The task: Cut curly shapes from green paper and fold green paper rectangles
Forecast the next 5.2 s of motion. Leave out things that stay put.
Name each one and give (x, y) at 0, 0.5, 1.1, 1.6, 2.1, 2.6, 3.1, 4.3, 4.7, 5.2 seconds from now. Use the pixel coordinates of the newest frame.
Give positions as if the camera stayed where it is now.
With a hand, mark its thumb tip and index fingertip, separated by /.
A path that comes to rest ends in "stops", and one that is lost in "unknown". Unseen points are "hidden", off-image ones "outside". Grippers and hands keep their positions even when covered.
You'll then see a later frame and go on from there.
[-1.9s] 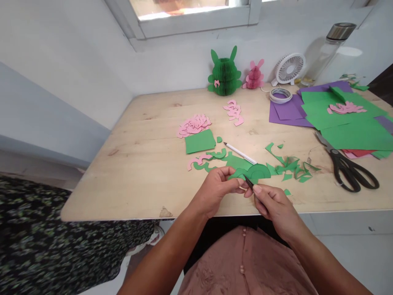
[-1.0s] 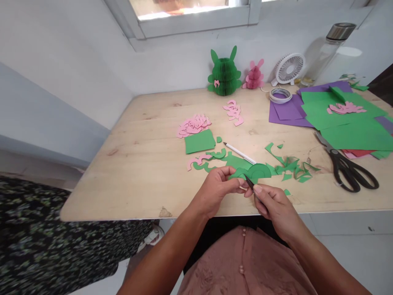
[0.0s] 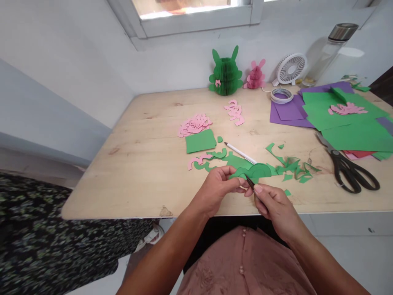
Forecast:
green paper piece with traced curls: (252, 171) (252, 171) (251, 171) (247, 175) (252, 178) (248, 178) (248, 179) (247, 173) (249, 172) (250, 170)
small black snips with blue handles: (251, 184) (251, 183) (251, 183) (284, 177) (279, 175) (276, 179) (275, 178) (250, 190) (252, 188) (252, 186)
left hand: (250, 180)/(242, 182) (251, 180)/(242, 182) (249, 180)/(243, 180) (246, 182)/(236, 179) (243, 180)/(238, 178) (244, 177)/(237, 183) (243, 177)/(236, 183) (241, 173)/(237, 177) (243, 172)/(239, 177) (244, 170)/(238, 177)
right hand: (254, 184)/(248, 198) (254, 185)/(248, 199) (253, 184)/(248, 197) (267, 181)/(263, 179) (261, 178)/(266, 180) (259, 181)/(264, 183) (261, 180)/(263, 179) (252, 182)/(241, 196) (252, 180)/(243, 194) (253, 179)/(245, 194)

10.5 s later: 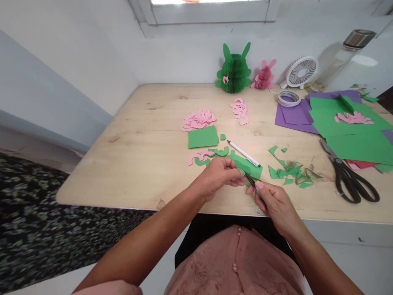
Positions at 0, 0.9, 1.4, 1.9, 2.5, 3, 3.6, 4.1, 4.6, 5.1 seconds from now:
small black snips with blue handles: (254, 185) (253, 184) (254, 185) (254, 186) (254, 186) (253, 185) (252, 184) (250, 183) (264, 180) (259, 176)
left hand: (247, 175)/(243, 176) (244, 174)/(240, 175) (246, 175)/(241, 177) (247, 176)/(240, 178) (248, 177)/(240, 178) (247, 177)/(239, 179) (242, 170)/(241, 171) (244, 169)/(240, 176) (236, 166)/(231, 171) (231, 171)/(231, 173)
right hand: (255, 181)/(247, 195) (255, 182)/(248, 196) (255, 181)/(247, 196) (254, 181)/(247, 196) (254, 181)/(247, 196) (254, 180)/(247, 195) (253, 180)/(247, 196) (252, 180)/(247, 197) (251, 184)/(251, 186) (246, 184)/(258, 191)

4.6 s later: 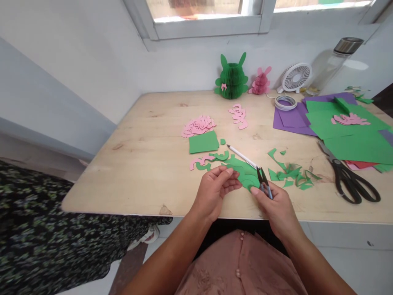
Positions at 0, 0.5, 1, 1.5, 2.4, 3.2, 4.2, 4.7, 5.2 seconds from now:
green paper piece with traced curls: (247, 178) (243, 180) (241, 176) (240, 174) (239, 171) (236, 172) (233, 167) (238, 165) (243, 164)
small black snips with blue handles: (264, 183) (259, 179) (262, 165) (262, 161) (259, 157) (255, 158) (250, 181) stops
left hand: (236, 169)/(231, 175) (232, 174)/(231, 176) (229, 179)/(234, 187) (225, 181)/(225, 180) (228, 174)/(226, 183) (228, 171)/(230, 174) (232, 167)/(227, 171) (238, 167)/(231, 170) (244, 166)/(237, 169)
right hand: (252, 187)/(252, 189) (246, 187)/(259, 194) (248, 172)/(256, 176) (248, 168)/(256, 172) (246, 165)/(257, 168) (241, 170)/(252, 172) (252, 181)/(244, 192) (251, 182)/(246, 196) (252, 180)/(247, 195)

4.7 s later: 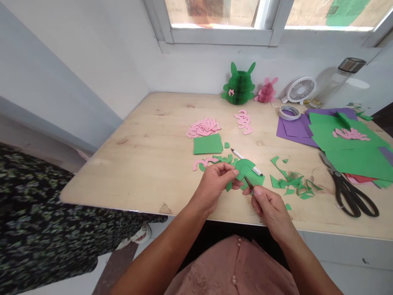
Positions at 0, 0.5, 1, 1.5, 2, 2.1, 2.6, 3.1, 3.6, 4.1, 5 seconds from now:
left hand: (243, 171)/(236, 174) (249, 170)/(242, 173) (250, 171)/(243, 173) (249, 171)/(243, 173) (247, 171)/(243, 173) (248, 171)/(243, 173) (247, 171)/(243, 174) (248, 172)/(243, 175) (250, 170)/(243, 174) (249, 171)/(243, 175) (246, 169)/(239, 173)

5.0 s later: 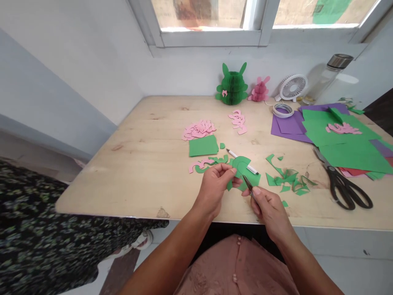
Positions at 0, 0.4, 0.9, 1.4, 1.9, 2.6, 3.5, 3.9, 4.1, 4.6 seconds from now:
green paper piece with traced curls: (239, 167) (242, 170) stops
left hand: (241, 169)/(233, 173) (242, 172)/(236, 176) (242, 173)/(238, 178) stops
right hand: (253, 186)/(244, 199) (251, 186)/(242, 198) (250, 187)/(242, 198) (252, 187)/(242, 199) (251, 187)/(244, 202) (251, 187)/(256, 210) (251, 185)/(247, 201) (251, 185)/(243, 198) stops

